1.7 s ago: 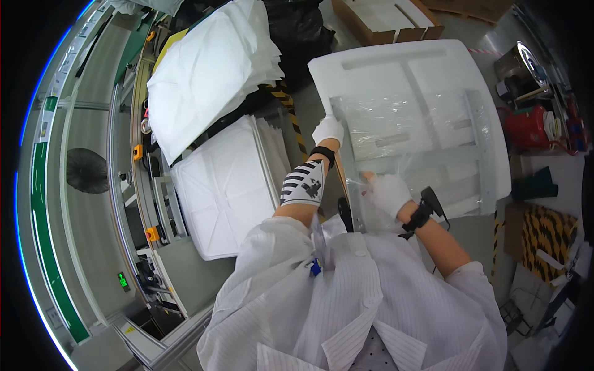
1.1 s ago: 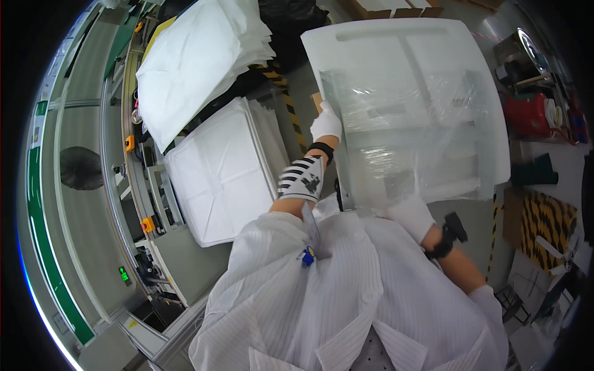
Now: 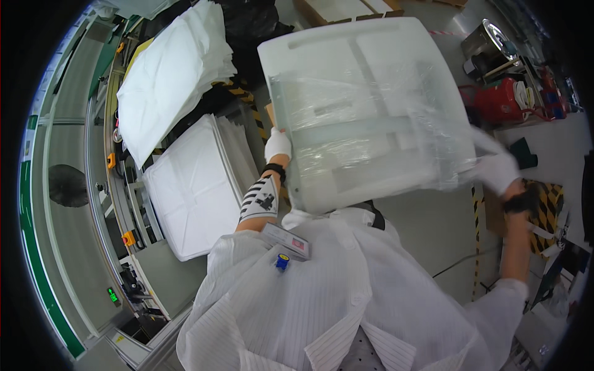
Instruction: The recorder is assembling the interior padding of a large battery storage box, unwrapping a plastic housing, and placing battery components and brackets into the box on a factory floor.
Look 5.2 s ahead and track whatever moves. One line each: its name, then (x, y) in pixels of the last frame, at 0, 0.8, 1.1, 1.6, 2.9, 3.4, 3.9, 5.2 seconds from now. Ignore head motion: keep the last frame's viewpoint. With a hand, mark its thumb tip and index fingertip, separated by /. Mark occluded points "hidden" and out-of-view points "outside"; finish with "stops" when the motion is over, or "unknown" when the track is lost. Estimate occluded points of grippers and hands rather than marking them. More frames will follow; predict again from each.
grey H-shaped metal bracket: (364, 129) (360, 137) (360, 145) (371, 135) (376, 132) (376, 132) (376, 132) (351, 114)
clear plastic wrap: (376, 130) (372, 120) (401, 123) (422, 123) (441, 120) (446, 127) (452, 128) (399, 97)
left hand: (283, 131)/(281, 132) (287, 131)/(282, 130) (276, 138)/(271, 136) (295, 108)/(274, 97) (401, 77)/(393, 69) (439, 139)/(434, 121) (426, 131)/(424, 115) (304, 200)/(277, 185)
right hand: (483, 168)/(487, 169) (391, 94)/(396, 76) (463, 91)/(461, 88) (472, 72)/(469, 62) (454, 78)/(457, 75) (440, 194)/(446, 187) (489, 193)/(490, 195) (393, 132)/(395, 111)

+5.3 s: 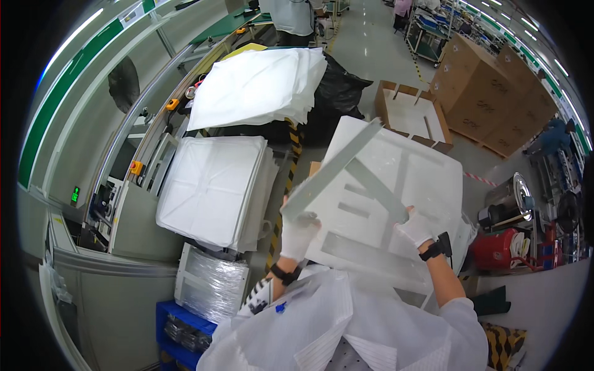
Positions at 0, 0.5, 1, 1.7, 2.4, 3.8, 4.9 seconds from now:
grey H-shaped metal bracket: (378, 190) (423, 235) (467, 274) (428, 326) (416, 344) outside (532, 283)
clear plastic wrap: (408, 204) (408, 204) (408, 204) (424, 265) (402, 282) (433, 310) (221, 125)
left hand: (315, 220)/(294, 197) (334, 199)/(334, 202) (404, 183)/(405, 182) (442, 224)/(444, 227) (411, 245)/(411, 248) (456, 289)/(461, 279) (237, 178)/(229, 171)
right hand: (398, 226)/(408, 214) (427, 274)/(439, 265) (446, 313)/(451, 307) (410, 352)/(415, 347) (397, 366)/(402, 355) unknown

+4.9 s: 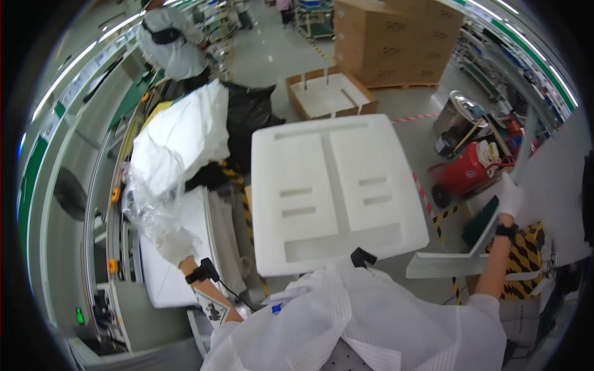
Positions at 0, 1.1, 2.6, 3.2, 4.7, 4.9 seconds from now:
grey H-shaped metal bracket: (513, 181) (336, 179) (330, 183) stops
clear plastic wrap: (153, 199) (195, 229) (482, 224) (452, 150) (240, 105) (240, 118)
left hand: (188, 237)/(179, 234) (205, 263)/(183, 252) (478, 220)/(478, 219) (461, 152)/(445, 140) (405, 145)/(400, 149) (392, 130)/(393, 138)
right hand: (502, 171)/(505, 179) (321, 181)/(331, 154) (488, 234)/(491, 210) (454, 143)/(446, 135) (250, 100)/(251, 101) (251, 130)/(253, 132)

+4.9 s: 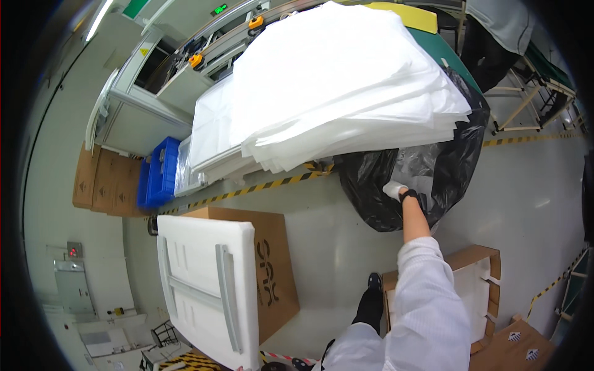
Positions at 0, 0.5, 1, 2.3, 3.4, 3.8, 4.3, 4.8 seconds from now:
grey H-shaped metal bracket: (195, 292) (195, 292) (195, 292) (195, 292) (197, 296) (203, 299) (209, 298) (181, 295)
black trash bag: (408, 181) (400, 189) (395, 191) stops
left hand: outside/(246, 369) outside outside (160, 264)/(163, 260) (196, 225)/(205, 223) (188, 228)/(198, 221) (190, 225)/(200, 222) (175, 232)/(180, 236)
right hand: (388, 186)/(389, 187) (423, 197)/(429, 194) (293, 317)/(294, 312) (211, 331)/(217, 334) (184, 285)/(194, 295) (186, 284)/(196, 294) (191, 285)/(200, 296) (163, 264)/(170, 267)

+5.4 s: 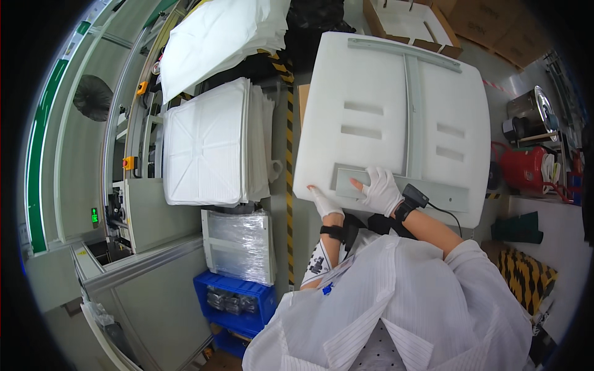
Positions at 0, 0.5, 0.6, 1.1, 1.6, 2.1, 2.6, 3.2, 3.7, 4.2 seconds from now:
left hand: (308, 185)/(320, 180) (309, 188)/(330, 186) (329, 193)/(348, 202) (450, 211)/(460, 205) (435, 206)/(444, 201) (371, 209)/(374, 211) (365, 212)/(368, 210) (286, 157)/(291, 155) (272, 131)/(280, 135) (289, 52)/(295, 53)
right hand: (359, 200)/(352, 179) (350, 199)/(354, 170) (371, 197)/(384, 164) (458, 216)/(447, 205) (460, 217)/(449, 204) (432, 223)/(428, 227) (383, 187)/(381, 166) (376, 171)/(393, 156) (338, 182)/(361, 174) (337, 177)/(356, 173)

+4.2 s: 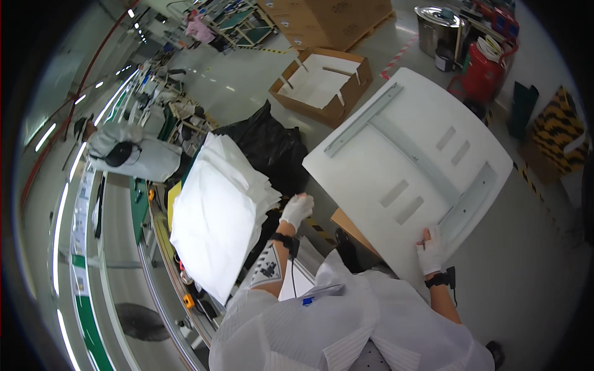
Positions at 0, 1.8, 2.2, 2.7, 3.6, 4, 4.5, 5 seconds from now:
grey H-shaped metal bracket: (416, 156) (420, 175) (420, 180) (421, 175) (419, 179) stops
left hand: (298, 195)/(303, 193) (367, 146)/(366, 151) (360, 149)/(360, 156) (378, 123)/(376, 133) (399, 155)/(402, 137) (398, 156)/(401, 136) (392, 157)/(395, 136) (402, 190)/(397, 160)
right hand: (420, 245)/(428, 230) (366, 149)/(382, 141) (370, 148)/(385, 139) (372, 130)/(388, 122) (415, 159)/(430, 149) (400, 161)/(410, 145) (414, 165)/(424, 155) (419, 202)/(430, 193)

